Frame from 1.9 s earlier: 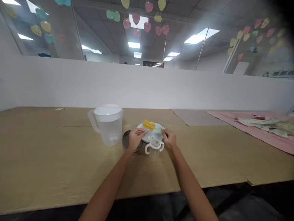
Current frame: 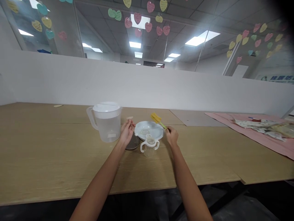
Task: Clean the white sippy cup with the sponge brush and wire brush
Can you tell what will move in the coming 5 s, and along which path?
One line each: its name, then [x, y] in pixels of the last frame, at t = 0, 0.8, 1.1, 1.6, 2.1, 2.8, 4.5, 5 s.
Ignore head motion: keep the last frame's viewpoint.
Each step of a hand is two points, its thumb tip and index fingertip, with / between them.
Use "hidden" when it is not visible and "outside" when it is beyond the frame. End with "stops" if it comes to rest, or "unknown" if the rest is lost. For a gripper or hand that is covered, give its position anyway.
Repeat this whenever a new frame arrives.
weighted straw with round disc: [130, 122] hidden hidden hidden hidden hidden [130, 144] [130, 144]
clear dome cap: [145, 131] [145, 131] [145, 131] [145, 131] [147, 130] [137, 128] [127, 132] [126, 134]
left hand: [130, 121]/[131, 120] [130, 135]/[131, 135] [136, 129]/[138, 128] [141, 134]/[142, 131] [145, 135]/[148, 130] [142, 130]/[136, 124] [127, 135]/[130, 126] [141, 133]/[141, 132]

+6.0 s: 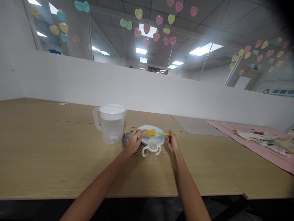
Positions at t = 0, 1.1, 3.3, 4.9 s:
white screw collar ring: hidden hidden [148, 133] [131, 140]
clear silicone spout: [143, 133] [131, 139] hidden hidden
left hand: [143, 135]/[145, 131] [128, 143]/[129, 142] [147, 138]/[147, 131] [133, 140]/[129, 136]

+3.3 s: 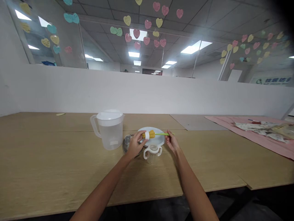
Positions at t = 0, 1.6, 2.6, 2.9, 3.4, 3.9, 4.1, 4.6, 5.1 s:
yellow sponge brush with green handle: [158, 134] [163, 133] [181, 125] [182, 124] [173, 120] [171, 137] [169, 141] [168, 143] [170, 136]
sippy cup with white handles: [153, 153] [153, 153] [154, 144] [147, 129] [145, 129] [153, 133] [155, 151] [155, 155] [154, 155]
white screw collar ring: [147, 135] [131, 144] [129, 147] stops
left hand: [147, 140]/[146, 132] [133, 144]/[129, 140] [159, 146]/[154, 136] [156, 134]/[151, 123] [150, 132]/[151, 124] [152, 131]/[143, 119] [159, 152]/[151, 134] [150, 146]/[145, 137] [135, 142]/[135, 142]
right hand: [167, 130]/[167, 133] [173, 131]/[172, 133] [178, 126]/[177, 131] [182, 119]/[179, 123] [182, 113]/[178, 117] [173, 141]/[174, 140] [173, 145]/[172, 145] [171, 141]/[172, 143] [161, 131]/[161, 131]

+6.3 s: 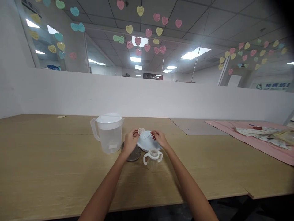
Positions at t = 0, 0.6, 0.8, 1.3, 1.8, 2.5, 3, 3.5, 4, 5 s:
thin wire brush: [150, 136] [159, 137] [159, 138] [155, 141] [148, 139] [158, 130] [170, 120] [157, 138] hidden hidden
weighted straw with round disc: [140, 132] [146, 142] [146, 142] [146, 141] [146, 141] [146, 140] [145, 141] [146, 141] [148, 139] [151, 130]
left hand: [140, 133]/[141, 131] [147, 143]/[149, 143] [147, 142]/[148, 142] [147, 142]/[149, 141] [149, 141]/[151, 141] [145, 140]/[147, 142] [145, 141]/[147, 140] [146, 142]/[147, 141] [147, 141]/[146, 141] [156, 158]/[155, 148]
right hand: [153, 131]/[150, 134] [176, 129]/[168, 134] [178, 132]/[169, 135] [165, 137]/[160, 141] [148, 136]/[146, 138] [146, 133]/[145, 136] [183, 114]/[173, 117] [162, 134]/[163, 130] [148, 140]/[146, 140] [150, 126]/[148, 129]

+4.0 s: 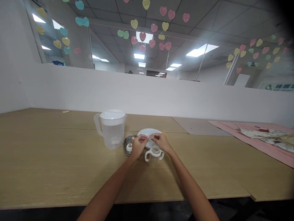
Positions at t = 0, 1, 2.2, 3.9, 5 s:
weighted straw with round disc: [150, 136] [153, 128] [153, 150] [152, 157] [152, 157]
white screw collar ring: [129, 147] [129, 147] hidden [142, 134] [157, 143]
clear silicone spout: hidden hidden hidden [142, 134] [157, 137]
left hand: [149, 139]/[148, 138] [157, 155]/[156, 145] [131, 143]/[134, 139] [140, 135]/[140, 134] [143, 136]/[148, 135]
right hand: [149, 137]/[148, 138] [152, 124]/[150, 127] [159, 146]/[154, 145] [140, 138]/[138, 130] [155, 144]/[159, 139]

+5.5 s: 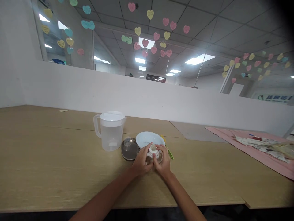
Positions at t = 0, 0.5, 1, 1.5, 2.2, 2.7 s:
right hand: [155, 155]/[156, 150] [155, 153]/[157, 151] [158, 150]/[156, 148] [160, 151]/[158, 152] [155, 153]/[153, 146] [153, 152]/[155, 146]

